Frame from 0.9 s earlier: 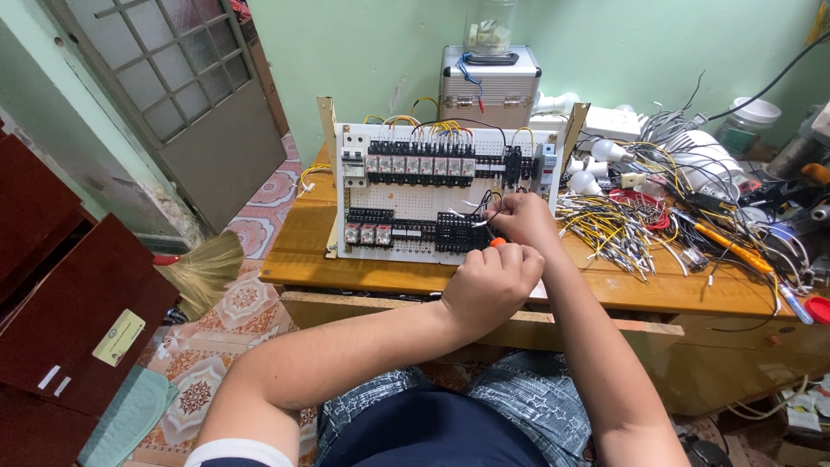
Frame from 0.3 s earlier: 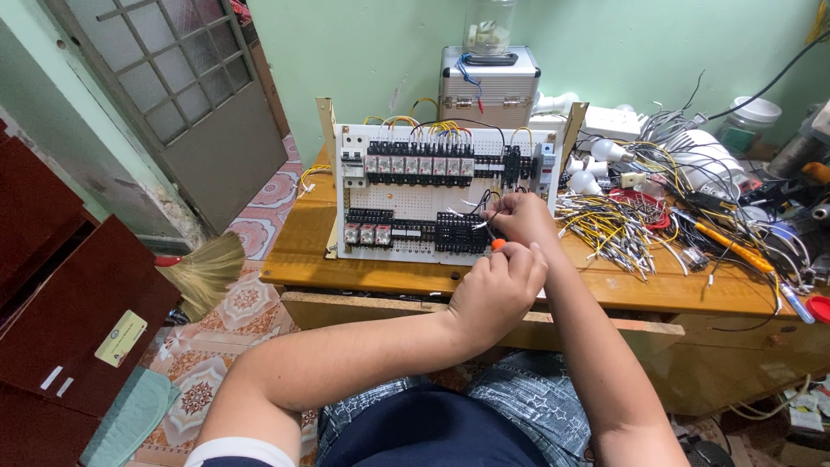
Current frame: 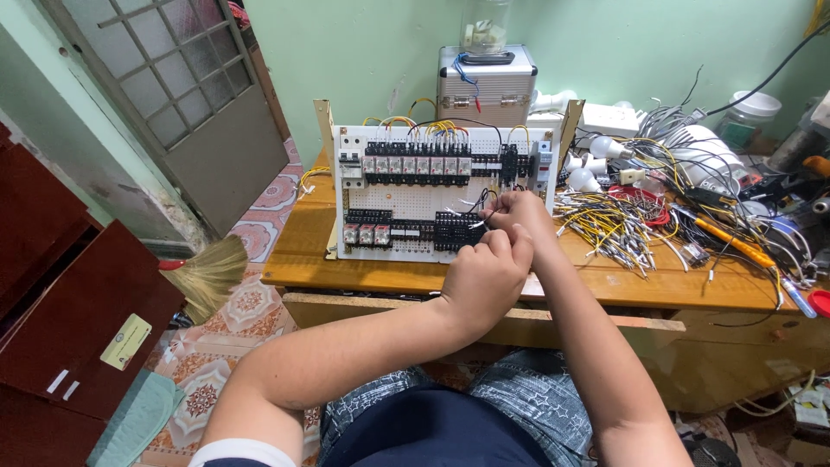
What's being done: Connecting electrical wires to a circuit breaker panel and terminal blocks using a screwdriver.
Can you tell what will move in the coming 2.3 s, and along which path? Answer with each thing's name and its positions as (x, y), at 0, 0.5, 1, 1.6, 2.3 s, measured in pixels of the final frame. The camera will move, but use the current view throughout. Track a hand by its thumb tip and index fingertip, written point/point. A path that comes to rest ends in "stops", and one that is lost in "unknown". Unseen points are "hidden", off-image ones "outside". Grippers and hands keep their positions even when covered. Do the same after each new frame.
left hand: (509, 253)/(517, 227) (506, 253)/(508, 237) (505, 256)/(502, 252) (491, 261)/(496, 243) (512, 257)/(510, 221)

